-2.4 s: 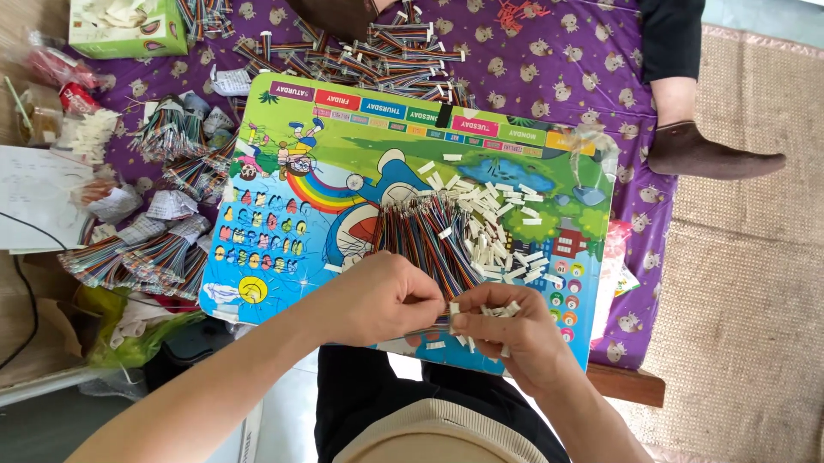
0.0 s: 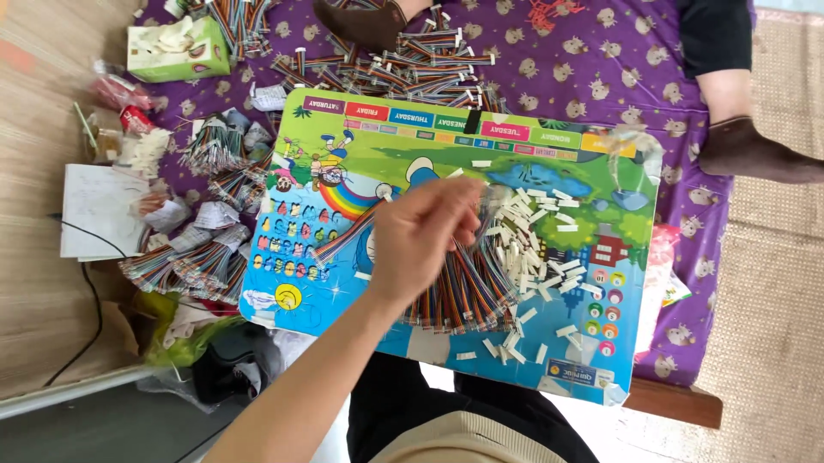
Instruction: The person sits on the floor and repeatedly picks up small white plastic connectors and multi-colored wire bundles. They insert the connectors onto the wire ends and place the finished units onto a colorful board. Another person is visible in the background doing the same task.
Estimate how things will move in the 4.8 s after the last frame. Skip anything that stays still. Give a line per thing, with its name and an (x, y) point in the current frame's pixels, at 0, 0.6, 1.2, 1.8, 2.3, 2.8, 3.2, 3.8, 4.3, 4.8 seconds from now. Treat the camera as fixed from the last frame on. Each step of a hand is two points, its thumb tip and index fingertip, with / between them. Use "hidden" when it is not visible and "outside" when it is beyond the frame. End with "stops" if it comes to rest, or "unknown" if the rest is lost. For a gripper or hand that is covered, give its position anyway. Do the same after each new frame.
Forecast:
multi-colored wire bundle: hidden (523, 248) (478, 285) (484, 258) (457, 297) (439, 374) (441, 374) (437, 375) (437, 363) (429, 365)
handful of white plastic connectors: hidden (569, 328) (535, 352) (545, 343) (547, 357) (562, 324) (558, 337) (555, 340) (542, 357) (536, 328)
left hand: (475, 197)/(488, 196) (500, 312)/(482, 283) (494, 262)/(508, 269) (505, 315)/(517, 319) (462, 231)/(480, 243) (502, 324)/(510, 338) (499, 330)/(510, 338) (497, 330)/(505, 346) (489, 324)/(502, 331) (477, 328)/(488, 338)
right hand: (735, 365)/(662, 346) (515, 306)/(497, 314) (487, 348)/(491, 375) (485, 335)/(526, 373) (487, 360)/(477, 353) (501, 297)/(495, 311) (508, 296)/(489, 311) (498, 301)/(496, 317) (508, 297)/(528, 340) (537, 303)/(504, 281)

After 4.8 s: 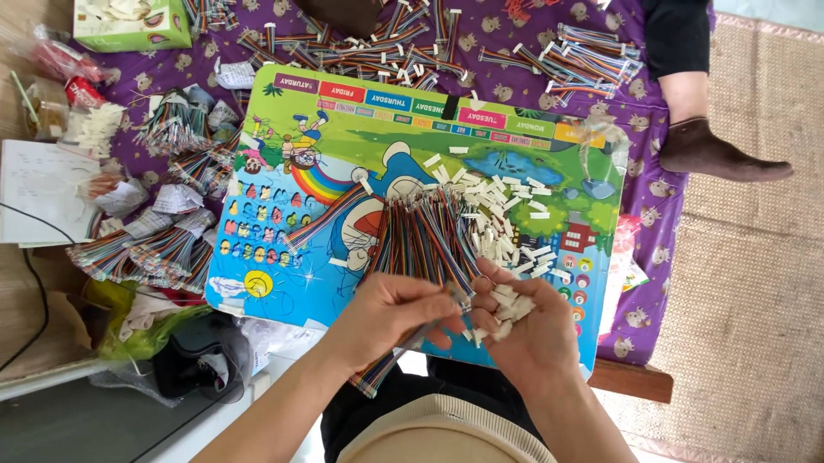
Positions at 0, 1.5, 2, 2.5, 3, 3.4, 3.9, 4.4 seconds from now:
multi-colored wire bundle: (407, 345) (387, 330) (382, 327) (382, 324) (386, 330) (388, 332) (382, 340) (427, 327)
handful of white plastic connectors: (510, 309) (514, 304) (517, 310) (516, 313) (513, 317) (506, 321) (504, 329) (496, 326)
left hand: (454, 308)/(465, 318) (457, 323)/(451, 340) (454, 329)/(441, 343) (452, 328)/(438, 337) (457, 323)/(446, 346) (445, 324)/(432, 346) (440, 331)/(426, 352) (433, 334)/(420, 356)
right hand: (512, 284)/(480, 264) (480, 313)/(471, 304) (476, 319)/(466, 307) (470, 319)/(471, 313) (468, 317)/(469, 310) (458, 322)/(455, 316) (457, 333)/(455, 328) (452, 325)/(452, 318)

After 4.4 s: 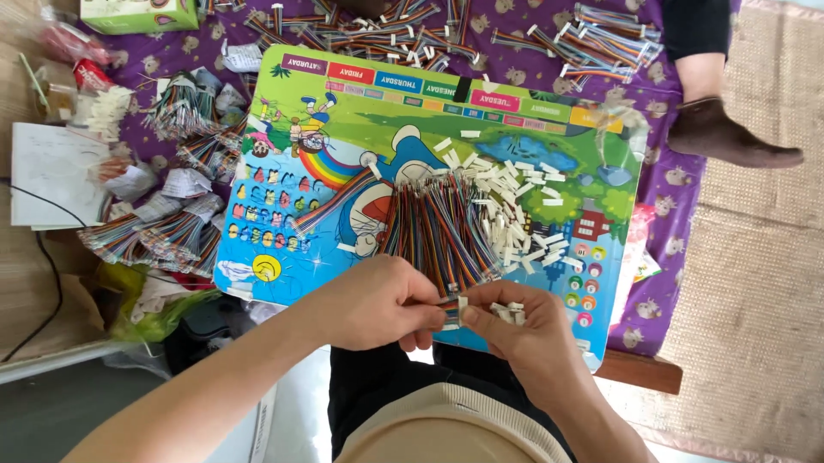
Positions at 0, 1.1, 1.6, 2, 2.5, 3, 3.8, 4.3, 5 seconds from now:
multi-colored wire bundle: (440, 311) (324, 211) (334, 213) stops
multi-colored wire bundle: hidden hidden hidden (457, 246) (448, 245) (429, 258) (427, 336) (425, 341) (411, 344)
handful of white plastic connectors: (509, 313) (515, 285) (504, 279) (507, 302) (501, 304) (501, 318) (500, 313) (501, 316) (501, 320)
left hand: (444, 319)/(431, 342) (410, 216)/(407, 206) (468, 254)/(452, 285) (459, 255)/(455, 278) (469, 286)/(485, 280) (422, 215)/(438, 212) (489, 290)/(487, 307) (479, 294)/(489, 299) (477, 296)/(481, 301)
right hand: (463, 311)/(463, 305) (493, 278)/(493, 273) (492, 272)/(485, 265) (484, 281)/(483, 305) (461, 299)/(475, 327) (457, 310)/(466, 334) (496, 254)/(490, 286) (493, 264)/(485, 299) (485, 266)/(489, 305)

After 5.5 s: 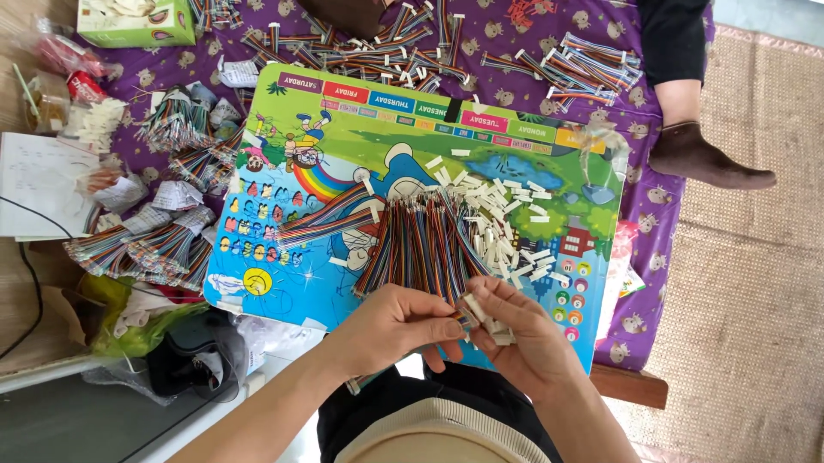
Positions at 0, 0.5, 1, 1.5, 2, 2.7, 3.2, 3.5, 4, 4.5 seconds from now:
multi-colored wire bundle: (402, 350) (395, 347) (382, 343) (381, 339) (380, 332) (387, 345) (433, 322) (387, 324) (312, 235) (312, 235)
handful of white plastic connectors: (492, 324) (505, 351) (519, 355) (513, 342) (511, 332) (504, 330) (499, 329) hidden hidden hidden
left hand: (463, 331)/(468, 345) (457, 329)/(463, 341) (453, 341)/(445, 355) (448, 343)/(432, 355) (449, 338)/(434, 348) (457, 338)/(447, 352) (457, 329)/(433, 351) (420, 305)/(410, 326) (418, 264)/(424, 249) (494, 298)/(494, 304)
right hand: (477, 290)/(469, 288) (466, 332)/(455, 321) (478, 338)/(471, 322) (473, 336)/(469, 325) (469, 339)/(466, 332) (464, 331)/(461, 324) (463, 325)/(465, 320) (465, 316)/(455, 309) (466, 281)/(482, 278) (491, 312)/(489, 317)

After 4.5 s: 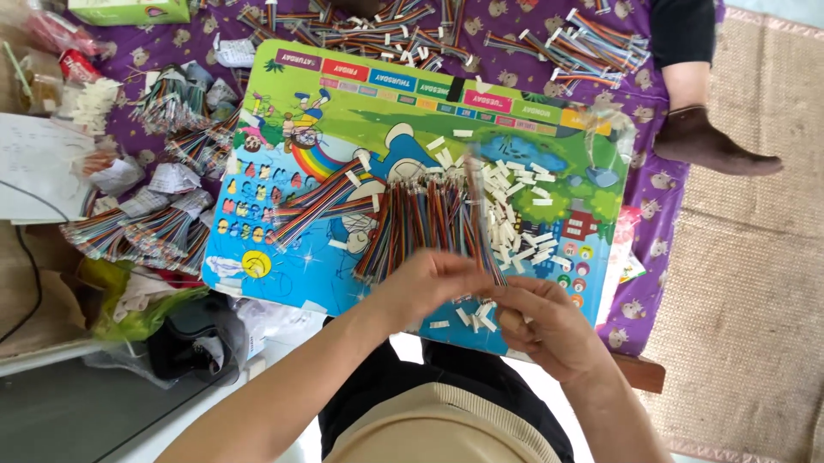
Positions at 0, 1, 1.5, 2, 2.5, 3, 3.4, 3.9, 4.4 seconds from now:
multi-colored wire bundle: (482, 225) (444, 255) (421, 326) (414, 316) (412, 318) (408, 328) (409, 335) (392, 336) (393, 335)
handful of white plastic connectors: hidden (509, 339) (511, 325) (513, 310) (515, 303) (511, 312) (509, 316) (513, 309) (519, 336)
left hand: (497, 279)/(497, 285) (441, 186)/(458, 194) (486, 290)/(485, 297) (478, 280)/(482, 288) (472, 281)/(483, 287) (473, 289)/(486, 294) (475, 294)/(485, 303) (469, 288)/(473, 302) (469, 303)/(476, 314)
right hand: (493, 293)/(491, 298) (459, 336)/(438, 343) (495, 254)/(482, 264) (495, 254)/(477, 275) (506, 249)/(468, 245) (487, 260)/(494, 298) (488, 263)/(489, 296) (512, 279)/(467, 254) (480, 309)/(467, 304)

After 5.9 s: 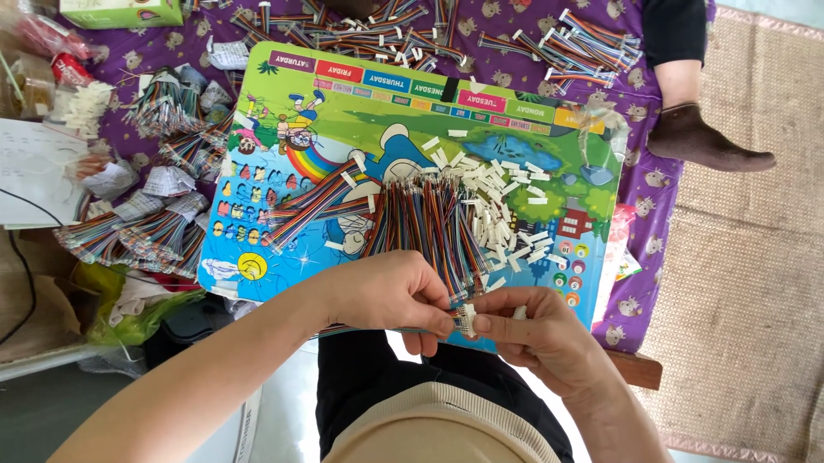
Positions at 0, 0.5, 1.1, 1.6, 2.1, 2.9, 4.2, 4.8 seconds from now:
multi-colored wire bundle: (393, 329) (413, 326) (388, 332) (390, 341) (390, 335) (432, 326) (431, 328) (374, 315)
handful of white plastic connectors: (519, 315) (513, 318) (515, 322) (512, 327) (511, 320) (508, 320) (504, 319) (502, 317)
left hand: (455, 333)/(439, 345) (458, 325)/(444, 342) (453, 328)/(439, 350) (451, 332)/(431, 361) (457, 323)/(448, 346) (452, 312)/(432, 329) (445, 312)/(421, 328) (447, 305)/(429, 330)
right hand: (475, 325)/(469, 314) (468, 319)/(469, 306) (474, 330)/(467, 324) (475, 339)/(463, 330) (468, 322)/(464, 311) (466, 317)/(462, 308) (465, 326)/(460, 318) (456, 314)/(456, 308)

